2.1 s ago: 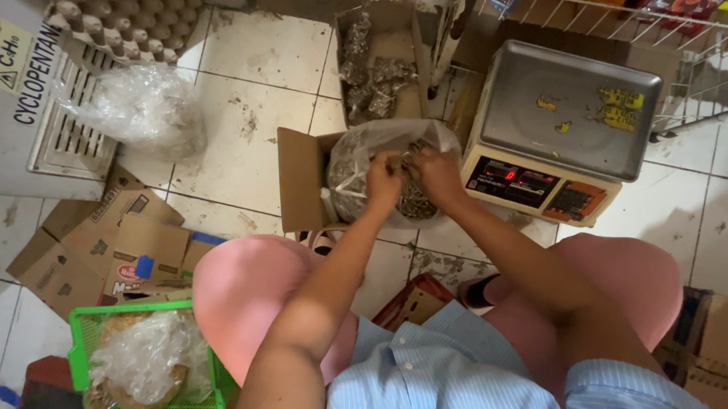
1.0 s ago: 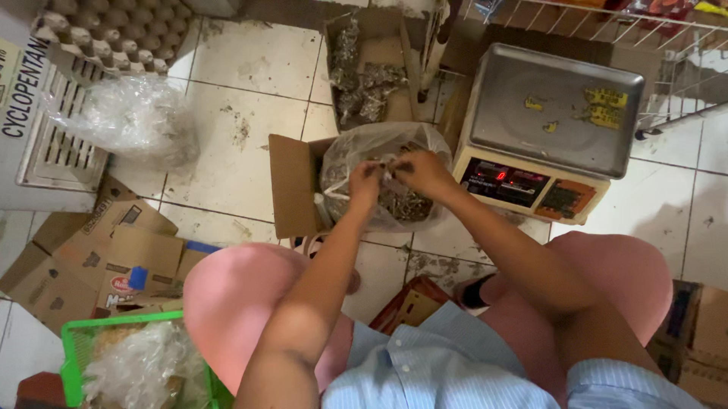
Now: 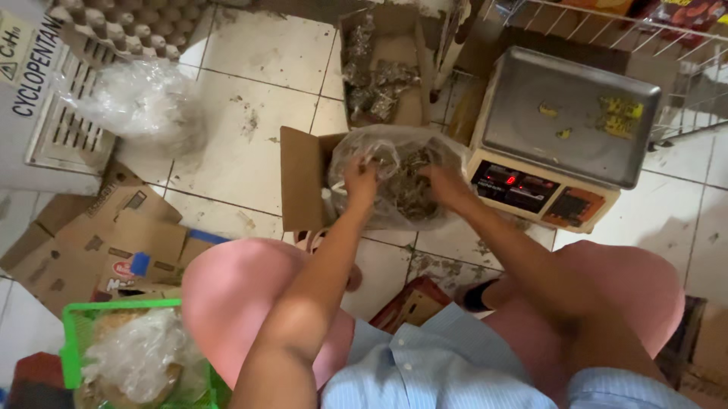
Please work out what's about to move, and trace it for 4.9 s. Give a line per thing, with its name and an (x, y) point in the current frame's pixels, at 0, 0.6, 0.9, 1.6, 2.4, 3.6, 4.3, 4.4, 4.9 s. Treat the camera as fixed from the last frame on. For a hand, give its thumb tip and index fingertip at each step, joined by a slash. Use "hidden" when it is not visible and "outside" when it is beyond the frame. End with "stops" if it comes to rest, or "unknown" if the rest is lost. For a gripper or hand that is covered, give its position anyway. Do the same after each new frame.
small clear plastic bag of dried anchovies: (380, 162) (403, 178) (405, 180) (402, 179) (402, 176) (522, 210) (586, 115) stops
left hand: (373, 165)/(370, 157) (398, 172)/(395, 163) (401, 178)/(399, 165) (393, 174)/(393, 163) (384, 168)/(382, 154) (503, 168)/(508, 154) (486, 165)/(490, 162) (490, 164)/(494, 162) (480, 162)/(485, 155)
right hand: (427, 193)/(417, 179) (423, 188)/(414, 172) (419, 187)/(417, 175) (416, 184)/(399, 167) (425, 166)/(425, 152) (547, 178)/(555, 185) (603, 154)/(607, 145) (601, 154)/(604, 145) (590, 183)/(616, 145)

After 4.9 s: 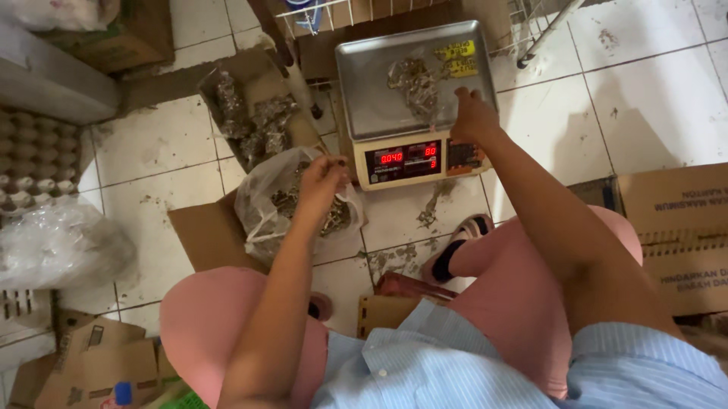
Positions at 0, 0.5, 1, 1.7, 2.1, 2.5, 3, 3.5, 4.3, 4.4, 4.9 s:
small clear plastic bag of dried anchovies: (416, 86) (405, 126) (363, 193) (300, 191) (248, 219) (258, 214) (272, 214) (320, 200) (319, 200) (320, 199) (320, 206)
left hand: (341, 167)/(345, 158) (353, 176)/(354, 169) (342, 179)/(345, 178) (275, 194)/(274, 194) (232, 218)/(234, 217) (246, 219)/(247, 214) (262, 214)/(262, 207) (311, 189)/(313, 183) (310, 191)/(309, 186) stops
right hand: (457, 135)/(459, 94) (407, 111)/(409, 110) (369, 171)/(367, 171) (320, 165)/(313, 164) (330, 218)/(313, 203) (331, 223)/(322, 216) (323, 200)/(317, 193) (325, 199)/(319, 194) (320, 200)/(322, 197) (326, 201)/(321, 194) (321, 205)/(314, 197)

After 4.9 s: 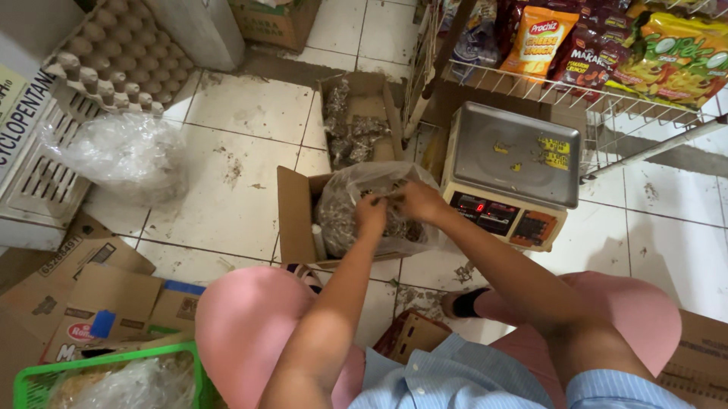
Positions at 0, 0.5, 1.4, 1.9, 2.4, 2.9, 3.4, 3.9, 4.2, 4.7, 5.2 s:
small clear plastic bag of dried anchovies: (390, 211) (392, 209) (395, 196) (400, 200) (505, 147) (513, 146) (506, 149) (434, 194) (386, 193) (364, 208) (356, 200)
left hand: (384, 199)/(382, 196) (378, 194)/(379, 191) (386, 186)/(381, 165) (381, 186)/(380, 184) (402, 185)/(401, 181) (405, 195)/(407, 191) (408, 193)/(410, 190) (428, 179)/(425, 177) (374, 182)/(376, 182) (348, 191)/(347, 193) (335, 195)/(336, 191)
right hand: (400, 208)/(394, 200) (402, 199)/(404, 195) (403, 196)/(401, 194) (420, 185)/(418, 179) (531, 119)/(533, 115) (519, 179)/(513, 165) (496, 171)/(508, 158) (455, 176)/(452, 173) (397, 173)/(393, 171) (377, 190)/(374, 191) (383, 220)/(383, 205)

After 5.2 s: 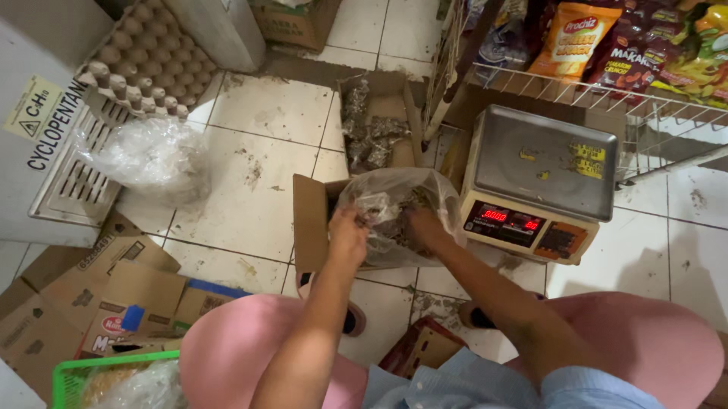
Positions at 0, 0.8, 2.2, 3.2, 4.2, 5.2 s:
small clear plastic bag of dried anchovies: (374, 211) (376, 206) (422, 201) (536, 154) (451, 216) (375, 217)
left hand: (353, 207)/(355, 202) (364, 202)/(364, 201) (405, 195)/(408, 188) (440, 202)/(440, 198) (459, 203)/(452, 197) (363, 205)/(362, 206)
right hand: (403, 230)/(403, 214) (416, 245)/(420, 240) (420, 204)/(423, 170) (543, 180)/(539, 169) (468, 195)/(465, 193) (408, 233)/(407, 216)

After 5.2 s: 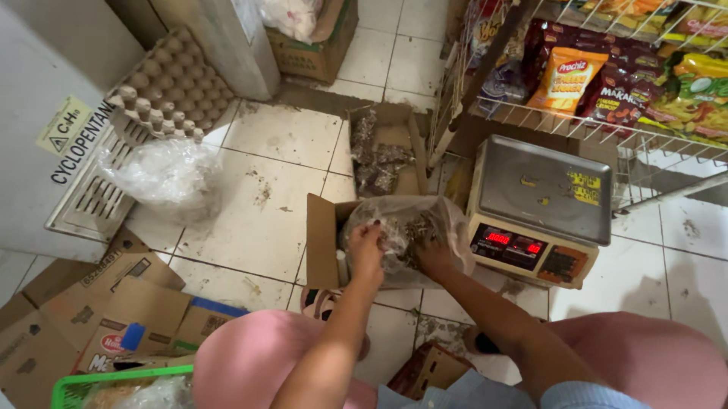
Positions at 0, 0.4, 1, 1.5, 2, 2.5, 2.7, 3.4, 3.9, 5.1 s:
small clear plastic bag of dried anchovies: (387, 237) (386, 244) (388, 246) (396, 236) (411, 238) (411, 229) (413, 233) (410, 241) (416, 233) (533, 185)
left hand: (376, 226)/(375, 227) (381, 232)/(376, 230) (385, 240)/(379, 229) (393, 233)/(386, 220) (401, 219)/(403, 215) (403, 216)/(406, 213) (402, 218)/(407, 214) (399, 216)/(406, 215) (404, 220)/(410, 219) (415, 227)/(417, 226)
right hand: (416, 256)/(414, 240) (419, 259)/(423, 255) (419, 266)/(425, 257) (443, 232)/(439, 217) (423, 226)/(419, 225) (416, 225)/(409, 219) (416, 216)/(410, 214) (417, 226)/(417, 224) (422, 227)/(423, 214) (532, 207)/(536, 197)

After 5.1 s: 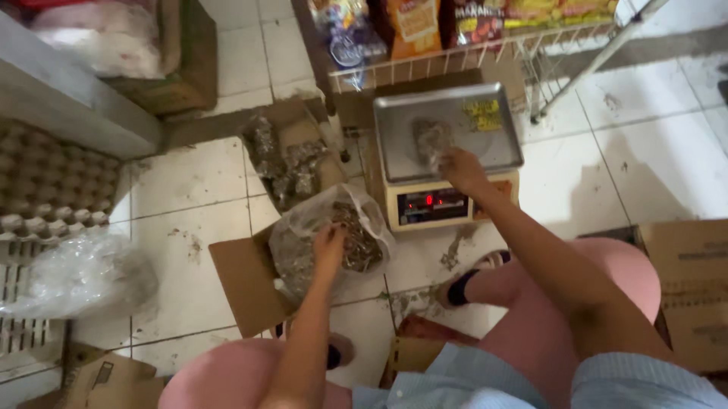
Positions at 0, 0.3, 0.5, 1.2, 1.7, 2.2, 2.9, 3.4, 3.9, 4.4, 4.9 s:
small clear plastic bag of dried anchovies: (430, 142) (431, 148) (430, 149) (382, 227) (340, 251) (344, 270) (337, 264) (314, 259) (298, 266) (279, 274) (302, 262)
left hand: (340, 227)/(343, 224) (353, 223)/(357, 220) (364, 222)/(366, 218) (388, 239)/(367, 210) (347, 261)/(342, 253) (339, 269)/(337, 257) (344, 254)/(343, 246) (314, 237)/(319, 241) (263, 268)/(274, 263) (295, 275)/(292, 267) (302, 276)/(298, 270)
right hand: (436, 164)/(438, 151) (447, 181)/(449, 160) (444, 190)/(443, 169) (399, 203)/(391, 196) (339, 231)/(340, 228) (345, 271)/(354, 266) (340, 289)/(342, 286) (305, 255)/(310, 251) (133, 356)/(132, 336) (293, 250)/(304, 248) (314, 237)/(318, 244)

